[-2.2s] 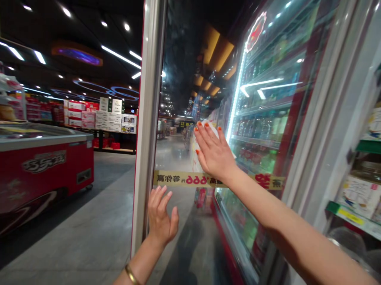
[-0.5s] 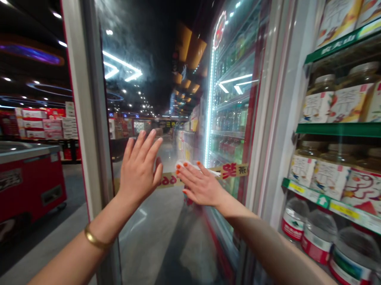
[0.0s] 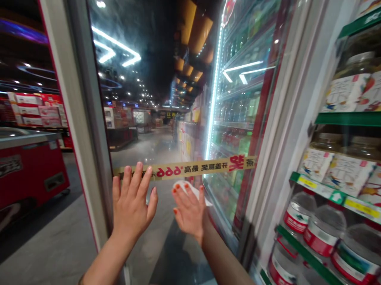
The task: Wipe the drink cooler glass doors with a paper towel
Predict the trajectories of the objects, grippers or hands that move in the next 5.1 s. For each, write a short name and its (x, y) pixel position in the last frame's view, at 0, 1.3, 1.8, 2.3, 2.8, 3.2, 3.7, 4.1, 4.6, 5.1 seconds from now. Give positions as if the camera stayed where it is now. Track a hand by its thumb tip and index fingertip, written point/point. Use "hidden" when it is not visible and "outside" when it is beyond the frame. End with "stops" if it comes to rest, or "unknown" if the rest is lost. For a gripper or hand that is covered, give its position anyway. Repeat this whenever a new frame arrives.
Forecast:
white paper towel: (189, 192) (241, 189) (244, 184) (249, 170) (211, 195) (222, 186) (227, 182) (247, 182) (245, 162) (231, 165)
glass cooler door with yellow sticker strip: (190, 169) (200, 167) (200, 167) (198, 168) (195, 168) (194, 169) (194, 169) (194, 169) (187, 170) (187, 170)
left hand: (155, 190)/(151, 171) (214, 186)/(220, 167) (209, 183)/(216, 166) (197, 180)/(201, 161) (198, 181)/(201, 161) (197, 180)/(201, 161) (196, 180)/(202, 161) (197, 180)/(201, 162) (182, 191)/(183, 172) (176, 205)/(179, 188)
right hand: (175, 208)/(167, 192) (224, 187)/(237, 173) (222, 186)/(239, 174) (233, 172)/(252, 161) (201, 206)/(200, 190) (205, 188)/(213, 171) (210, 186)/(223, 171) (236, 183)/(253, 171) (229, 166)/(242, 150) (214, 173)/(224, 156)

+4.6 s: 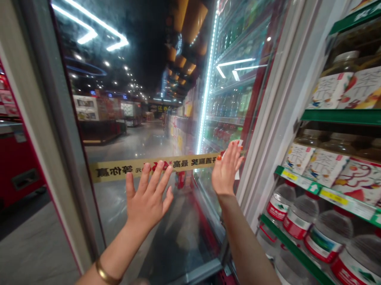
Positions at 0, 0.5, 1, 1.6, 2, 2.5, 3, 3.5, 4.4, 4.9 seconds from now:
white paper towel: (235, 157) (220, 159) (204, 162) (208, 156) (155, 194) (130, 184) (228, 175) (226, 184) (226, 195) (219, 190)
glass cooler door with yellow sticker strip: (176, 165) (175, 165) (175, 166) (176, 165) (175, 164) (174, 165) (181, 161) (180, 157) (179, 160) (181, 160)
left hand: (170, 187)/(170, 167) (163, 201)/(166, 184) (149, 200)/(142, 183) (140, 211)/(137, 198) (130, 226)/(116, 210) (128, 231)/(112, 216) (145, 201)/(141, 187) (147, 191)/(145, 179) (145, 199)/(143, 186) (143, 199)/(140, 183)
right hand: (218, 160)/(232, 144) (204, 167)/(214, 150) (190, 174)/(193, 156) (192, 167)/(197, 147) (138, 217)/(122, 210) (114, 209)/(93, 197) (211, 177)/(220, 163) (208, 185)/(215, 171) (217, 197)/(232, 188) (211, 196)/(223, 182)

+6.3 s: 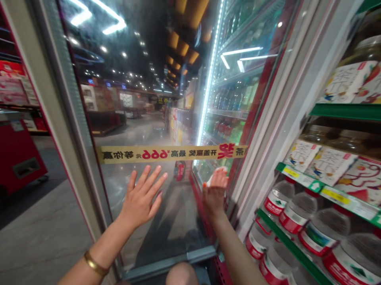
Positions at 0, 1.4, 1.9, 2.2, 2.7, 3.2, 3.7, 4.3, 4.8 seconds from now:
white paper towel: (214, 178) (157, 179) (166, 181) (219, 160) (219, 169) (222, 171) (213, 169) (194, 190) (196, 194)
left hand: (161, 190)/(165, 175) (135, 200)/(124, 190) (135, 202)/(125, 191) (134, 202)/(123, 192) (138, 199)/(129, 188) (160, 182)/(156, 169) (160, 184)/(157, 168) (160, 186)/(157, 170) (163, 195)/(165, 181)
right hand: (207, 181)/(211, 165) (148, 195)/(131, 189) (158, 194)/(147, 183) (204, 168)/(218, 153) (205, 175)/(220, 164) (207, 181)/(219, 168) (203, 176)/(211, 162) (185, 198)/(187, 184) (184, 200)/(185, 186)

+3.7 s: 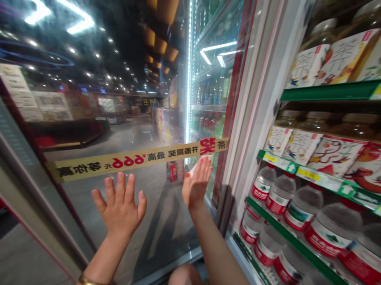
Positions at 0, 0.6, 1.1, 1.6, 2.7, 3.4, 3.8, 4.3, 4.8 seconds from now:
white paper towel: (198, 168) (181, 192) (183, 196) (194, 206) (206, 183) (139, 173) (165, 179) (172, 147) (190, 122)
glass cooler door with yellow sticker strip: (160, 156) (160, 155) (160, 154) (157, 153) (162, 154) (143, 165) (142, 166) (148, 162) (153, 159)
left hand: (142, 192)/(132, 176) (143, 194)/(133, 178) (148, 202)/(147, 188) (149, 202)/(146, 188) (141, 212)/(139, 196) (60, 235)/(31, 228) (86, 239)/(60, 225) (111, 210)/(90, 196) (117, 200)/(96, 187)
right hand: (188, 176)/(196, 160) (172, 202)/(172, 187) (171, 204)/(170, 189) (185, 211)/(189, 200) (195, 190)/(209, 179) (123, 189)/(118, 169) (152, 182)/(154, 162) (156, 160)/(156, 137) (172, 134)/(176, 107)

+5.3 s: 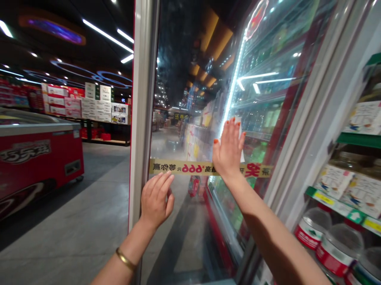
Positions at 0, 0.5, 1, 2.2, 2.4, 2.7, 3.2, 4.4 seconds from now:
white paper towel: (235, 139) (228, 144) (246, 149) (244, 180) (271, 172) (241, 192) (233, 194) (236, 192)
glass cooler door with yellow sticker strip: (210, 169) (210, 169) (209, 168) (219, 169) (223, 167) (223, 168) (220, 168) (217, 167)
left hand: (170, 191)/(173, 177) (175, 188)/(173, 173) (174, 188)/(173, 174) (222, 165)/(230, 146) (224, 169)/(230, 146) stops
right hand: (215, 143)/(225, 123) (210, 146)/(218, 126) (229, 153)/(239, 136) (230, 186)/(233, 172) (252, 173)/(269, 160) (228, 198)/(230, 184) (220, 199)/(223, 186) (224, 197)/(239, 188)

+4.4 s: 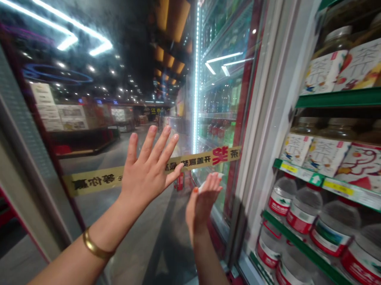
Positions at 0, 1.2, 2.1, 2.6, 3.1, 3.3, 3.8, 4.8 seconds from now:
white paper towel: (208, 184) (219, 213) (203, 197) (212, 194) (220, 185) (220, 159) (219, 159) (173, 149)
left hand: (181, 165)/(179, 135) (180, 164)/(178, 135) (181, 163)/(178, 135) (181, 164)/(179, 136) (174, 160)/(179, 135) (174, 160)/(179, 135) (170, 160)/(178, 134) (133, 208)/(122, 190)
right hand: (196, 193)/(210, 180) (216, 208)/(235, 204) (191, 204)/(193, 190) (197, 202)/(200, 188) (207, 186)/(216, 169) (204, 163)/(215, 145) (203, 166)/(211, 147) (164, 167)/(150, 146)

